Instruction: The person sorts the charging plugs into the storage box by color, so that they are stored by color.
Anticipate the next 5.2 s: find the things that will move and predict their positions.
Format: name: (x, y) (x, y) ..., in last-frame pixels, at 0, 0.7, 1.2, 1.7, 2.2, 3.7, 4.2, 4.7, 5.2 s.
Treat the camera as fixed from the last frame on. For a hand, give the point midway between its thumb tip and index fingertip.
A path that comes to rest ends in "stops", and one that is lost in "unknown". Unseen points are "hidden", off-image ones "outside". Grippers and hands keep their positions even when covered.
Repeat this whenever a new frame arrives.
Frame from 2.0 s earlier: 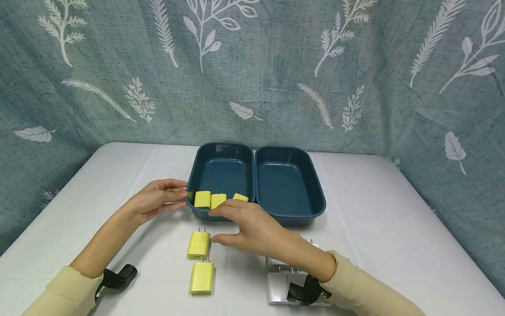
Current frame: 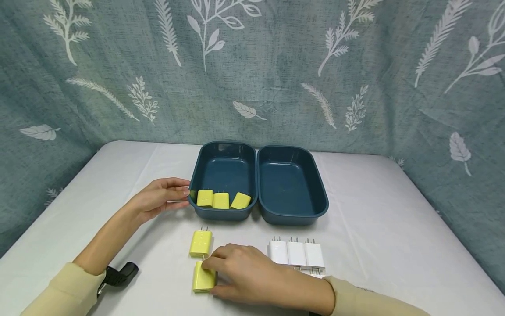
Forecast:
yellow charging plug: (204, 276) (207, 276) (208, 274) (208, 275) (209, 267) (218, 190) (216, 180) (211, 178) (210, 175)
right hand: (214, 276) (219, 273) (220, 270) (220, 269) (221, 262) (230, 190) (227, 180) (222, 176) (221, 173)

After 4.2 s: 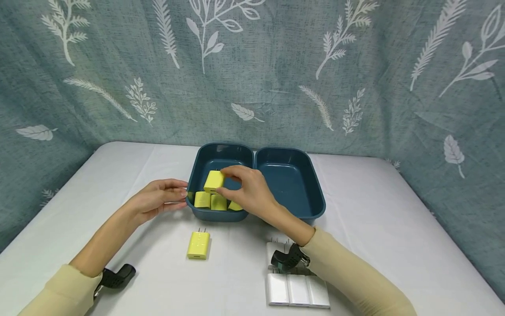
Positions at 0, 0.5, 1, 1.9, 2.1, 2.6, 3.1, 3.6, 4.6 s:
right hand: (225, 181) (220, 177) (219, 175) (218, 176) (218, 177) (217, 179) (218, 175) (222, 175) (212, 194)

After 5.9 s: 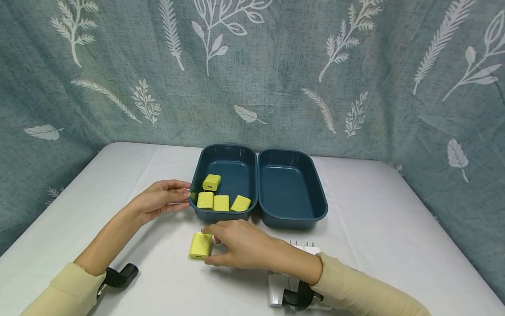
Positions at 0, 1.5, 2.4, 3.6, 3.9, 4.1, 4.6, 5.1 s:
yellow charging plug: (200, 245) (201, 245) (202, 245) (204, 243) (209, 238) (212, 235) (217, 224) (225, 204)
right hand: (212, 244) (212, 243) (214, 243) (217, 241) (221, 237) (224, 235) (229, 224) (237, 206)

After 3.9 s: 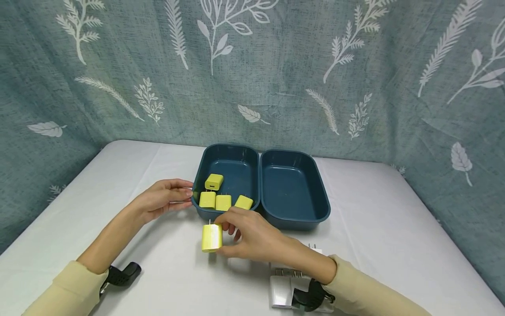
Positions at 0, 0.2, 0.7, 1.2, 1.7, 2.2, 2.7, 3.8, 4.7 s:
yellow charging plug: (211, 238) (215, 235) (219, 224) (228, 204) (231, 195) (231, 187) (231, 184) (229, 178) (228, 181)
right hand: (224, 237) (227, 235) (232, 225) (240, 206) (242, 195) (241, 187) (241, 184) (239, 178) (237, 180)

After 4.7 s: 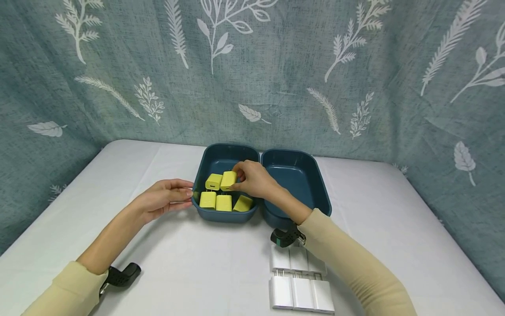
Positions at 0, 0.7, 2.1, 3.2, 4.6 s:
right hand: (238, 180) (235, 179) (278, 188) (339, 225) (327, 259)

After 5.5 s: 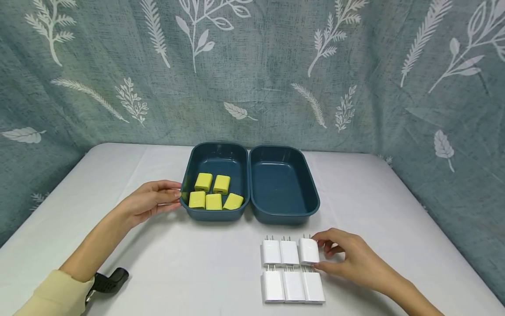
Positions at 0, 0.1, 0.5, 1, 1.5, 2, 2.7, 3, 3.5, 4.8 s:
white charging plug: (309, 251) (309, 249) (306, 238) (299, 226) (292, 211) (285, 198) (271, 196) (266, 200) (264, 201) (262, 204)
right hand: (317, 250) (318, 249) (315, 238) (308, 227) (303, 211) (295, 198) (281, 197) (276, 199) (275, 200) (281, 198)

